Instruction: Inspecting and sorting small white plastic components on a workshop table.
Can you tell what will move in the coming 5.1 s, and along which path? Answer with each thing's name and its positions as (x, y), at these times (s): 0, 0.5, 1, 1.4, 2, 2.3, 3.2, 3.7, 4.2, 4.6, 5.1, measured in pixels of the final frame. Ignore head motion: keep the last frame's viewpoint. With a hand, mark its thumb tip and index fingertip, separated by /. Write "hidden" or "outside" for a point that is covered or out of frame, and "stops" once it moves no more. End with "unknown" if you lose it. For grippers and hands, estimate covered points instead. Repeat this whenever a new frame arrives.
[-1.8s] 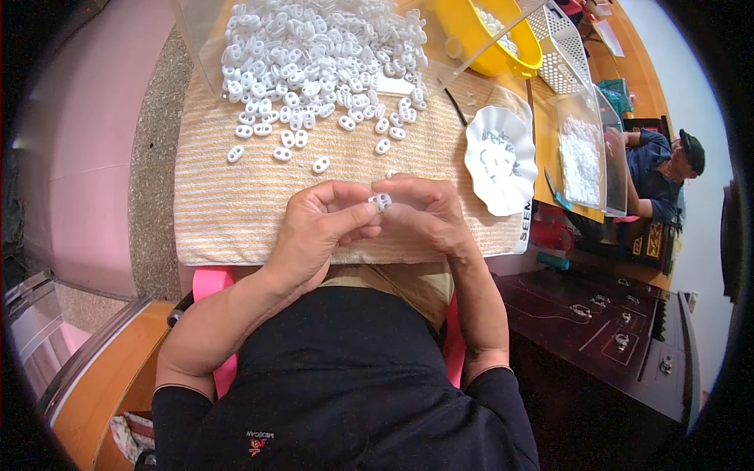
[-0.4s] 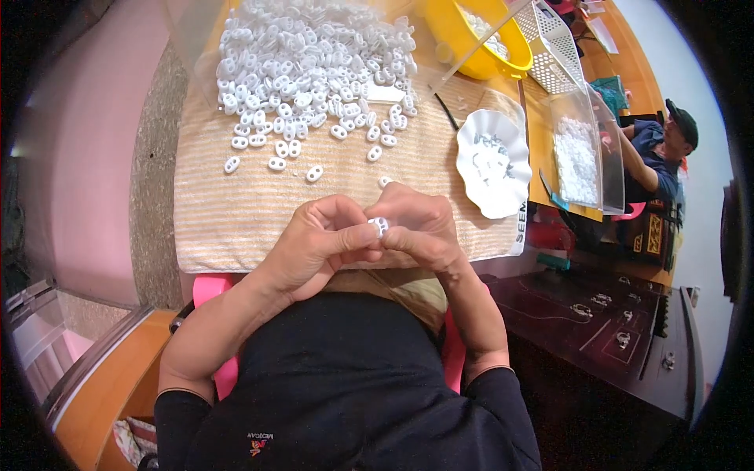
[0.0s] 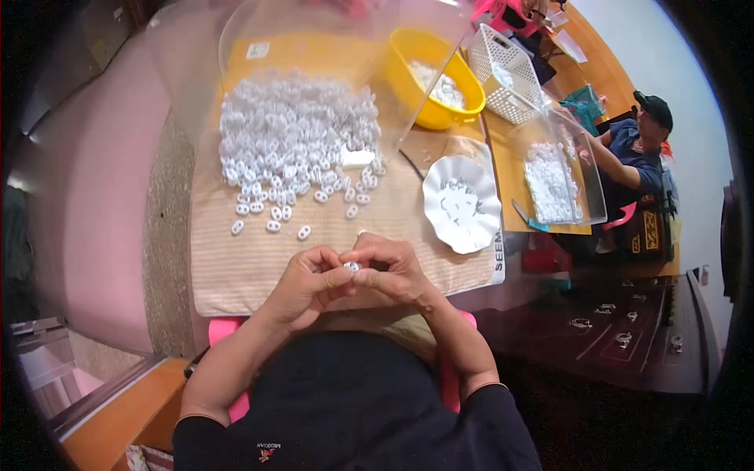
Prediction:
left hand: (347, 270)/(341, 267) (346, 267)/(341, 264) (342, 253)/(344, 252) (344, 251)/(345, 248) (344, 253)/(345, 251) (345, 254)/(346, 252) (344, 253)/(345, 251) (344, 252)/(344, 251) (341, 247)/(340, 245) stops
right hand: (355, 276)/(343, 258) (358, 269)/(356, 263) (479, 89)/(481, 87) (443, 141)/(443, 134) (382, 176)/(382, 164) (377, 169)/(380, 153) (370, 156)/(375, 152) (362, 164)/(372, 161) (366, 175)/(372, 173) (365, 169)/(369, 165) (362, 184)/(367, 182)

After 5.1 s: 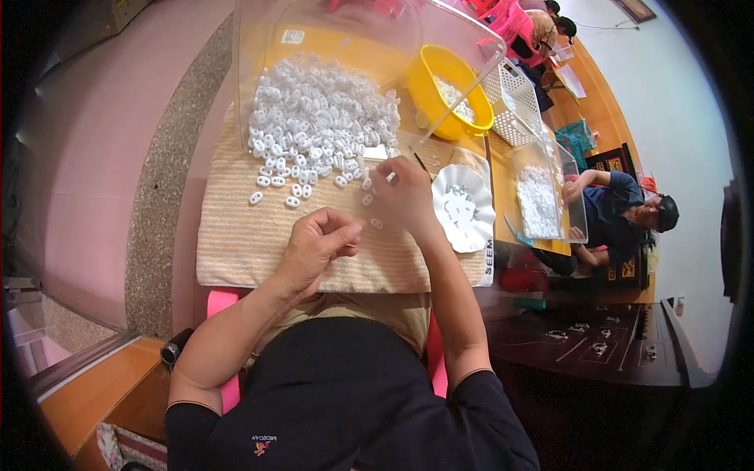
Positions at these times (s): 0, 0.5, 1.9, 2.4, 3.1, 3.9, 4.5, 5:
small white plastic plunger insert: (390, 177) (364, 232) (364, 242) stops
tiny metal spring: hidden hidden hidden hidden (443, 223) (370, 238) stops
left hand: (353, 228)/(353, 225) (358, 229)/(357, 228) (361, 245)/(363, 237) stops
right hand: (377, 176)/(381, 175) (364, 235)/(358, 229) (464, 223)/(463, 214) (461, 222)/(461, 214) (447, 231)/(445, 222) (376, 246)/(371, 242) stops

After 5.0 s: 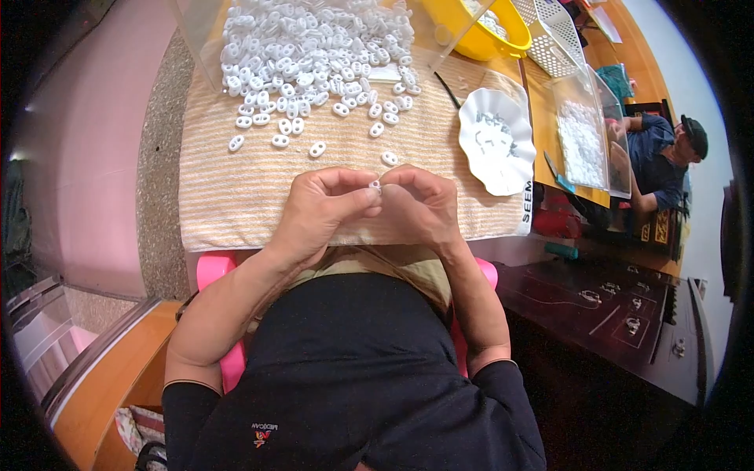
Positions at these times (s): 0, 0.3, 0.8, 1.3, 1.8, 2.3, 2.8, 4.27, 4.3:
right hand: (386, 187)/(382, 185) (384, 189)/(380, 187) (383, 188)/(380, 188) (384, 184)/(378, 185) (385, 185)/(382, 181) (409, 133)/(407, 122) (395, 126)/(398, 122) (376, 117)/(378, 109) (374, 118)/(377, 110)

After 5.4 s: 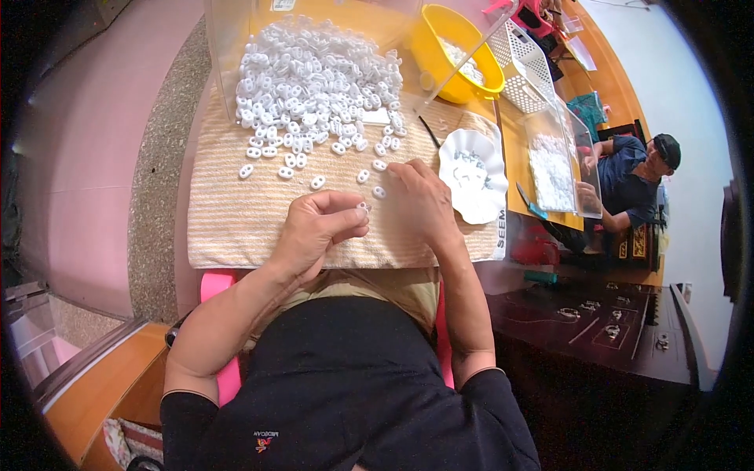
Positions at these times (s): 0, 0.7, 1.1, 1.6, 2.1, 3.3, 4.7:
white oval two-hole plastic housing: hidden (378, 192) (377, 203) (376, 205) (377, 205) (372, 211) (373, 214)
right hand: (404, 185)/(395, 168) (384, 204)/(380, 185) (380, 213)/(373, 193) (378, 215)/(371, 195) (378, 215)/(372, 194) (373, 221)/(366, 203) (372, 224)/(367, 206)

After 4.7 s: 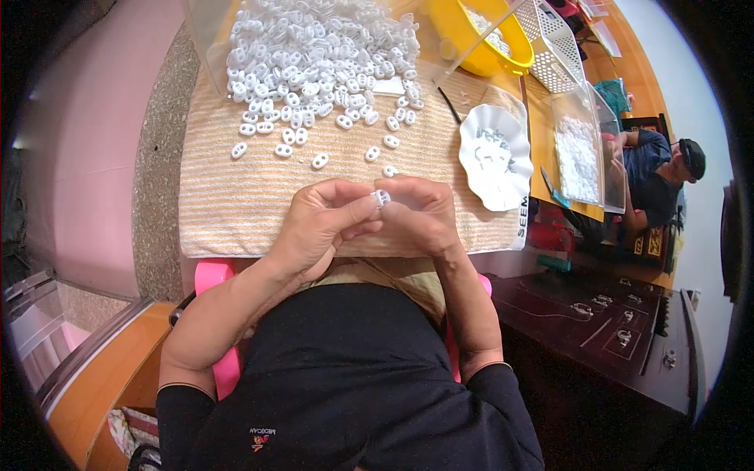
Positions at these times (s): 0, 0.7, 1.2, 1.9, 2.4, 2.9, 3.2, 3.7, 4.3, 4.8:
white oval two-hole plastic housing: (383, 198) (384, 202) (383, 203) (528, 174) (629, 160) (632, 136) hidden hidden hidden hidden
left hand: (369, 199)/(372, 192) (376, 204)/(371, 203) (376, 205)/(371, 207) (378, 209)/(379, 208) (379, 208)/(377, 204) (375, 208)/(375, 206) (376, 201)/(377, 199) stops
right hand: (382, 208)/(376, 188) (383, 213)/(379, 191) (380, 215)/(373, 194) (433, 194)/(435, 183) (621, 163)/(640, 158) (621, 135)/(635, 129) (537, 60)/(544, 54) (419, 118)/(421, 106) (416, 109)/(411, 100) (417, 116)/(411, 105)

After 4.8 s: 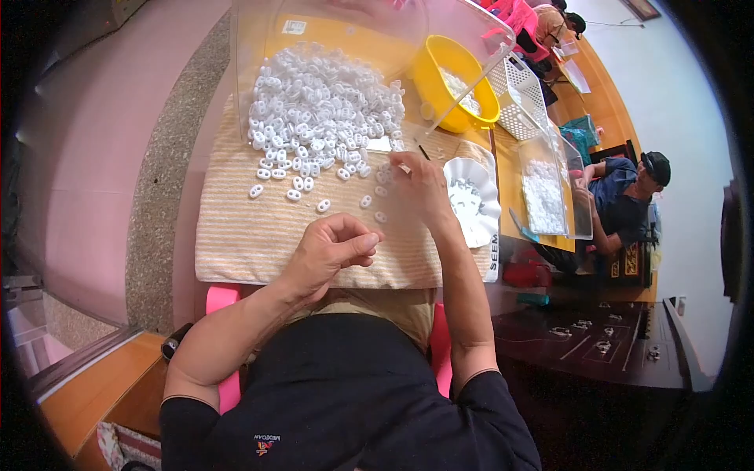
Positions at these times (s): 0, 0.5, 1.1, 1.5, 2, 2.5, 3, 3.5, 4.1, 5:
left hand: (371, 237)/(371, 237) (371, 238)/(370, 239) (371, 237)/(371, 236) (372, 234)/(371, 235) (371, 233)/(370, 234) (371, 234)/(369, 234) (367, 230)/(366, 231) (349, 211)/(350, 213) (348, 214)/(350, 209) (352, 219)/(351, 217)
right hand: (401, 170)/(396, 160) (387, 173)/(385, 161) (358, 171)/(358, 154) (359, 173)/(359, 163) (350, 170)/(352, 165) (351, 166)/(354, 160) (357, 163)/(358, 159) (357, 216)/(360, 207) (363, 222)/(359, 213) (362, 232)/(361, 222)

